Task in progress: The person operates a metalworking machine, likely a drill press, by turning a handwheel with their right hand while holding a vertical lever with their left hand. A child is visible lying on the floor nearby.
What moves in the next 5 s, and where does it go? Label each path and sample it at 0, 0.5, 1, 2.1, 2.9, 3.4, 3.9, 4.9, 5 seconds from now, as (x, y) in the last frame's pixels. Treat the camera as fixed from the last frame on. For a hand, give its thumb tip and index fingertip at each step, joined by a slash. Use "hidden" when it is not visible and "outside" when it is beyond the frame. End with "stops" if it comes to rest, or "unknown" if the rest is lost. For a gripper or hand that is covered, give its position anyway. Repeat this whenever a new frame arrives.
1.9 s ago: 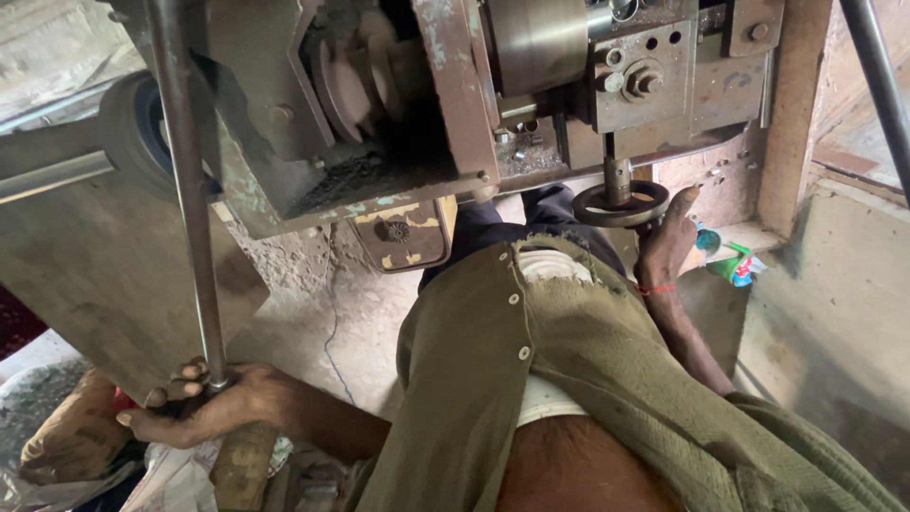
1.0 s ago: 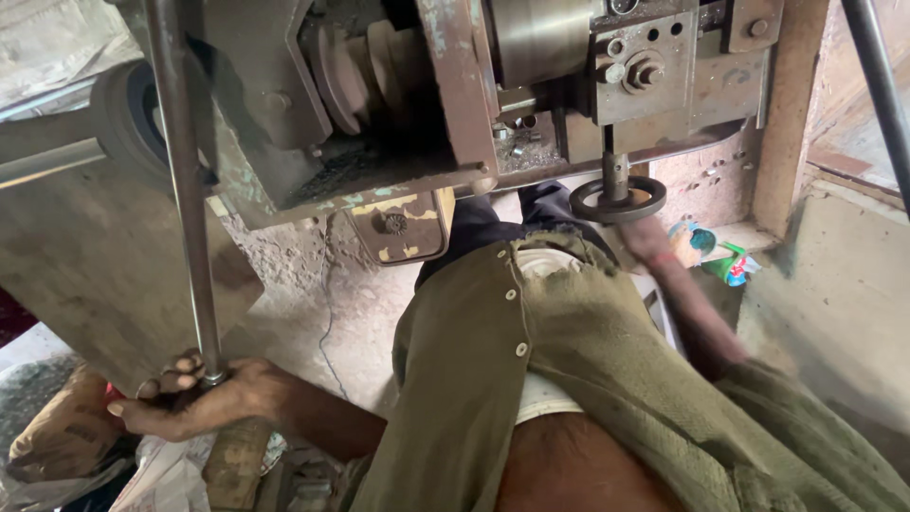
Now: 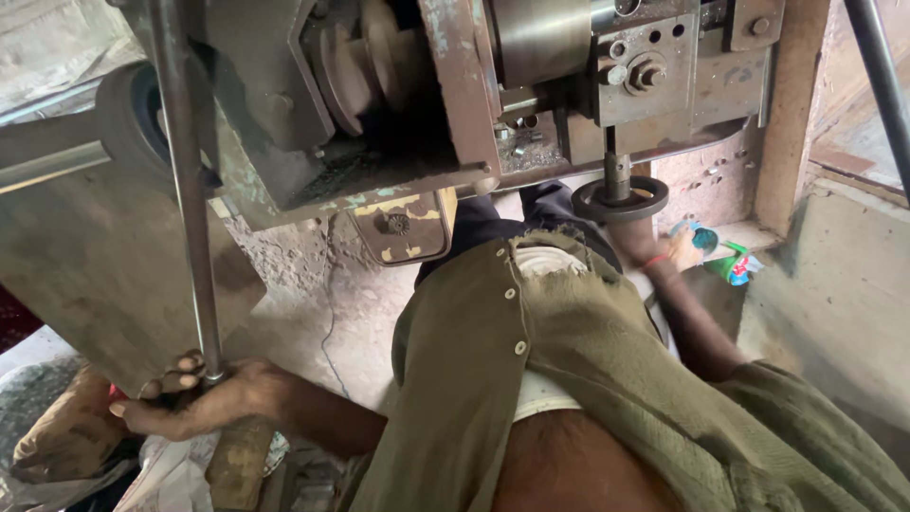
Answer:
right hand: (601, 204)/(602, 192) (702, 186)/(646, 191) (704, 185)/(663, 225) (567, 214)/(568, 197) (693, 182)/(642, 203) (699, 183)/(655, 221) (651, 227)/(639, 221) (587, 229)/(585, 222) (622, 210)/(613, 225)

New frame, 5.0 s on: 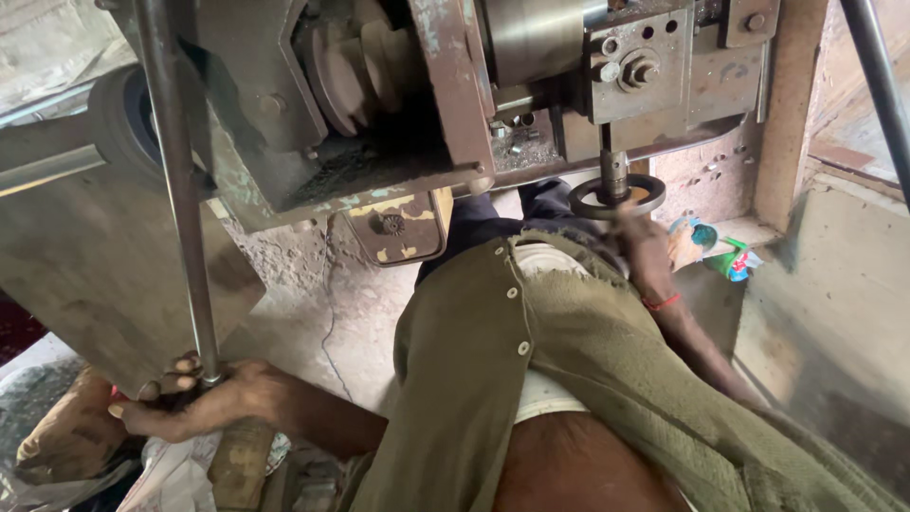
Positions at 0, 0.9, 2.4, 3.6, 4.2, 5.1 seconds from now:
left hand: (118, 412)/(136, 387) (123, 414)/(149, 394) (112, 417)/(145, 396) (120, 414)/(149, 391) (145, 415)/(158, 386) (115, 412)/(141, 390)
right hand: (620, 208)/(611, 223) (678, 191)/(645, 225) (593, 221)/(590, 210) (577, 211)/(550, 197) (612, 205)/(589, 197) (693, 186)/(639, 199)

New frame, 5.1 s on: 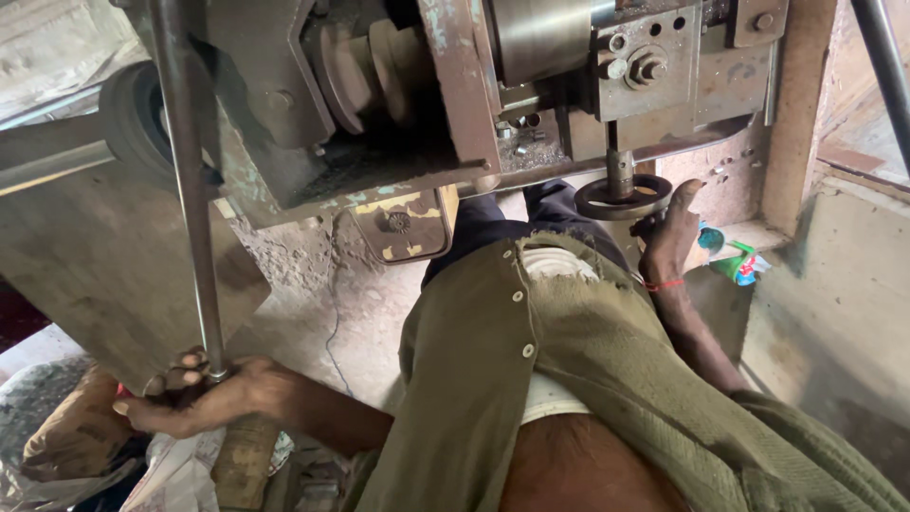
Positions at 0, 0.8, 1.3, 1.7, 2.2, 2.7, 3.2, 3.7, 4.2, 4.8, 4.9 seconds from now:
round metal handwheel: (623, 196) (631, 194) (641, 184) (629, 193) (618, 198) (623, 198) (620, 193) (636, 180) (601, 173) (625, 194) (625, 193)
long steel lever: (193, 191) (219, 191) (247, 183) (209, 182) (197, 189) (204, 191) (209, 213) (241, 235) (190, 257) (202, 196) (200, 193)
left hand: (119, 409)/(145, 386) (192, 383)/(144, 400) (212, 397)/(181, 417) (228, 356)/(163, 417) (132, 403)/(138, 373) (138, 400)/(151, 377) (163, 424)/(167, 388) (156, 398)/(179, 381) (159, 447)/(155, 422) (136, 409)/(162, 384) (137, 416)/(152, 388)
right hand: (699, 185)/(644, 198) (583, 214)/(576, 220) (605, 197)/(601, 197) (579, 229)/(574, 206) (597, 220)/(592, 212) (701, 185)/(654, 223) (675, 188)/(637, 189) (643, 213)/(628, 209) (571, 198)/(553, 186) (653, 196)/(628, 214) (684, 184)/(641, 185)

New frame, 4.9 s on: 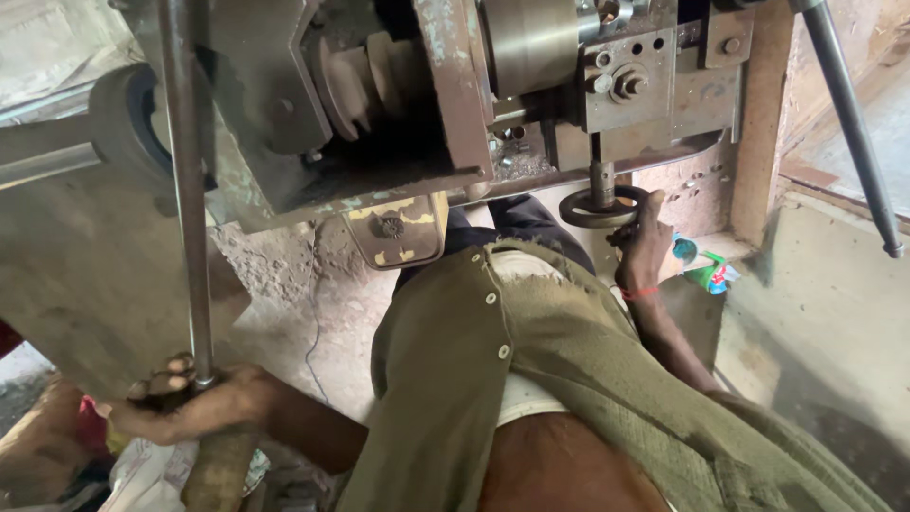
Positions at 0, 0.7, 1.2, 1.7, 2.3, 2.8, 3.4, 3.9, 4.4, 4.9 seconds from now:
left hand: (116, 425)/(131, 397) (109, 421)/(137, 401) (109, 430)/(125, 396) (151, 420)/(121, 414) (110, 426)/(139, 398) (111, 425)/(140, 400) (135, 425)/(103, 411) (121, 429)/(119, 391) (107, 418)/(135, 396) (105, 424)/(136, 404)
right hand: (659, 198)/(619, 199) (683, 195)/(642, 235) (599, 212)/(592, 209) (606, 217)/(584, 208) (572, 230)/(566, 236) (676, 194)/(633, 226) (597, 219)/(591, 230) (571, 233)/(566, 232) (584, 243)/(572, 247) (619, 207)/(599, 220)

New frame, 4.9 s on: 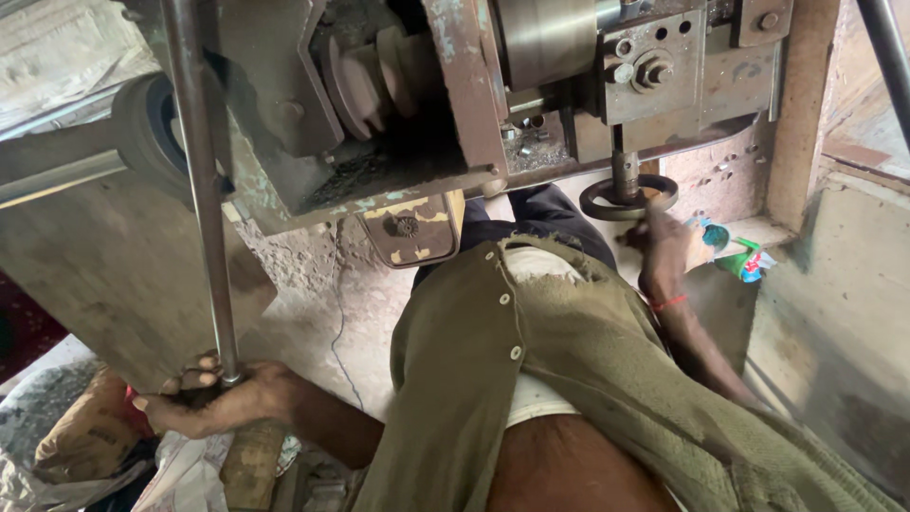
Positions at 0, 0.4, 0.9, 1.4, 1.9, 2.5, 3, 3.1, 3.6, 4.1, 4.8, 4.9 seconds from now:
left hand: (144, 409)/(171, 391) (143, 409)/(176, 388) (159, 416)/(165, 385) (144, 402)/(169, 385) (144, 403)/(170, 387) (151, 397)/(184, 387) (165, 412)/(166, 380) (170, 415)/(169, 385) (149, 401)/(172, 385) (224, 387)/(169, 395) (146, 397)/(178, 386) (149, 400)/(178, 382)
right hand: (647, 199)/(625, 212) (705, 183)/(662, 223) (669, 197)/(641, 224) (629, 230)/(618, 229) (587, 222)/(592, 218) (681, 190)/(642, 201) (717, 182)/(671, 221) (716, 183)/(670, 223) (580, 213)/(582, 210) (601, 209)/(592, 204) (599, 214)/(597, 211) (610, 214)/(603, 229)

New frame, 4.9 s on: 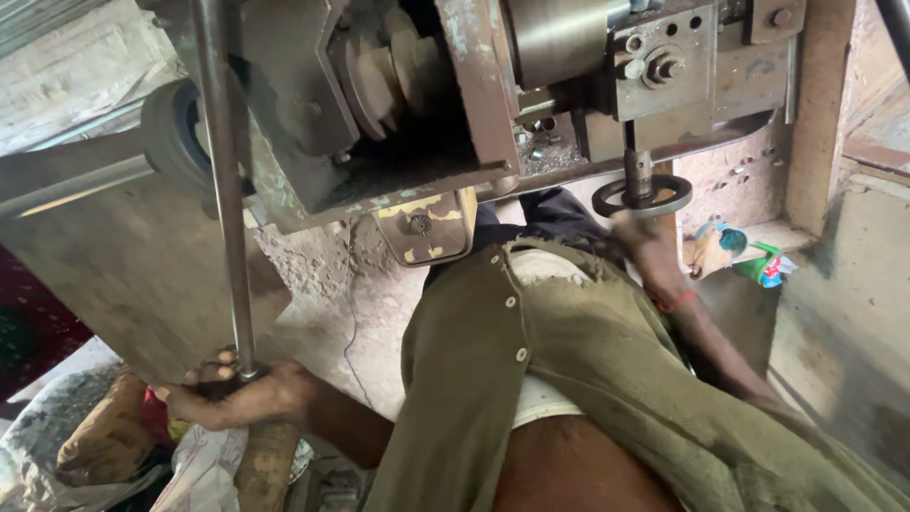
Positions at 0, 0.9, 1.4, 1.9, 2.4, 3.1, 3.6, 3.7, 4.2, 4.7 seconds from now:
left hand: (164, 394)/(192, 378) (187, 403)/(178, 386) (170, 396)/(191, 379) (199, 383)/(188, 384) (166, 400)/(186, 381) (170, 398)/(189, 378) (247, 401)/(176, 392) (172, 405)/(174, 386) (219, 397)/(191, 392) (164, 399)/(193, 386)
right hand: (619, 212)/(613, 229) (721, 180)/(675, 216) (666, 213)/(651, 226) (617, 205)/(611, 200) (597, 226)/(599, 227) (724, 181)/(681, 222) (614, 209)/(613, 207) (623, 200)/(618, 197) (624, 206)/(614, 200) (632, 201)/(624, 194)

